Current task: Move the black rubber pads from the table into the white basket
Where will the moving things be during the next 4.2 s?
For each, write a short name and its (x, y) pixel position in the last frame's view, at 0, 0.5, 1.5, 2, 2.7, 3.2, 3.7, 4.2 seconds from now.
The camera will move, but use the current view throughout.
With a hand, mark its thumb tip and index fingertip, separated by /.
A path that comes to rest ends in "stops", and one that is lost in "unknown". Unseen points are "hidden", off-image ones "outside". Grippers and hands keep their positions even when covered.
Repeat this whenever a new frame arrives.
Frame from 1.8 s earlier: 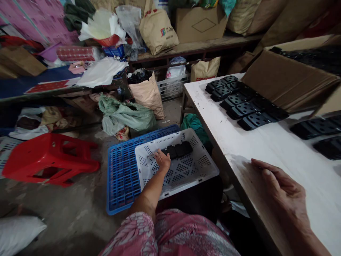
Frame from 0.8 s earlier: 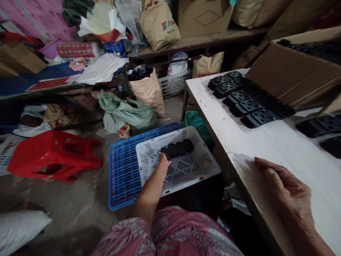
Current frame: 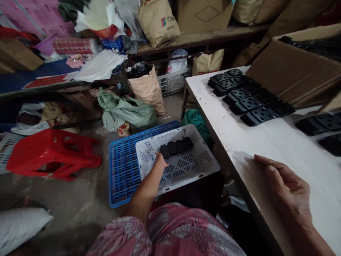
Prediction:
stack of black rubber pads: (332, 144) (332, 144) (332, 144) outside (310, 139) (256, 150) (256, 153) (243, 155)
left hand: (158, 147)/(162, 149) (197, 146)/(197, 142) (329, 142)/outside outside (323, 147)/(324, 132) (265, 165)/(262, 148) (262, 155)/(256, 149) (247, 158)/(237, 146)
right hand: (265, 165)/(259, 159) (273, 159)/(261, 155) outside outside (332, 143)/outside (275, 158)/(273, 144) (275, 154)/(271, 145) (264, 156)/(257, 145)

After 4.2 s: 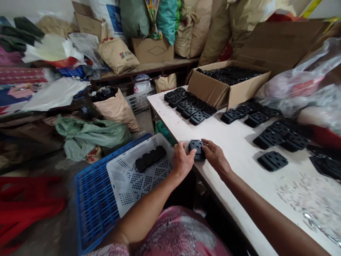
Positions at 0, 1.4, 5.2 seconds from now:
stack of black rubber pads: (197, 149) (175, 187) hidden
right hand: (202, 145)/(199, 139) (173, 188)/(174, 177) (203, 165)/(200, 158)

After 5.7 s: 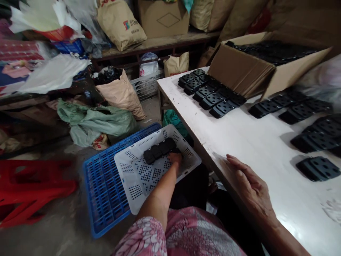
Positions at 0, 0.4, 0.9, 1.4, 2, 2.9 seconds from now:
stack of black rubber pads: (261, 109) (261, 109) (261, 109) (271, 100) (252, 138) (241, 150)
right hand: (236, 170)/(228, 161) (245, 167)/(234, 158) (283, 120)/(275, 119) (275, 101)/(267, 106) (265, 135)/(262, 137) (252, 145)/(253, 145)

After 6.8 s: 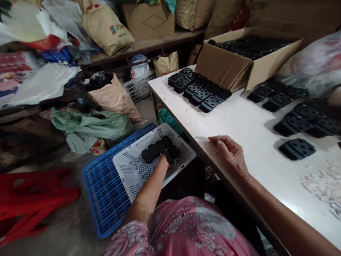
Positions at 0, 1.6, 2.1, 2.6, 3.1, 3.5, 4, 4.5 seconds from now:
stack of black rubber pads: (259, 94) (259, 94) (259, 94) (262, 87) (254, 94) (242, 113) (222, 134) (222, 135)
left hand: (166, 150)/(169, 154) (167, 142)/(167, 138) (249, 105)/(254, 96) (261, 95)/(255, 80) (252, 102)/(248, 88) (240, 121)/(235, 105) (223, 140)/(214, 127) (222, 142)/(214, 128)
right hand: (217, 140)/(212, 140) (225, 136)/(219, 137) (261, 115)/(257, 112) (265, 123)/(255, 123) (265, 123)/(257, 123) (266, 121)/(259, 121) (231, 130)/(235, 134) (231, 131)/(236, 136)

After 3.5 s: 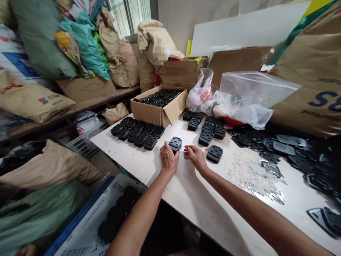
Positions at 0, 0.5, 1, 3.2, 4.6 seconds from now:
stack of black rubber pads: (175, 144) (164, 171) (165, 172) (136, 204) (121, 238)
left hand: (176, 151)/(167, 140) (167, 177)/(156, 167) (167, 179)/(156, 168) (133, 194)/(137, 193) (124, 222)/(127, 228)
right hand: (186, 147)/(184, 148) (167, 166)/(172, 167) (167, 167)/(173, 169) (140, 195)/(139, 193) (146, 188)/(146, 183)

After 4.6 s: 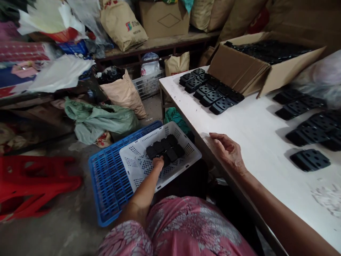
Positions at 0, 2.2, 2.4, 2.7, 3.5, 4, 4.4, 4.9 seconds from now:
stack of black rubber pads: (289, 111) (289, 111) (289, 111) (292, 102) (224, 126) (218, 132) (215, 133) (207, 137)
left hand: (167, 152)/(168, 157) (266, 109)/(268, 108) (287, 94)/(288, 92) (300, 85)/(300, 93) (229, 124)/(226, 118) (216, 129)/(214, 124) unknown
right hand: (214, 139)/(211, 136) (284, 107)/(294, 104) (290, 101)/(309, 97) (293, 100)/(307, 97) (233, 132)/(233, 123) (235, 131)/(234, 124) (228, 132)/(225, 131) (220, 135)/(218, 134)

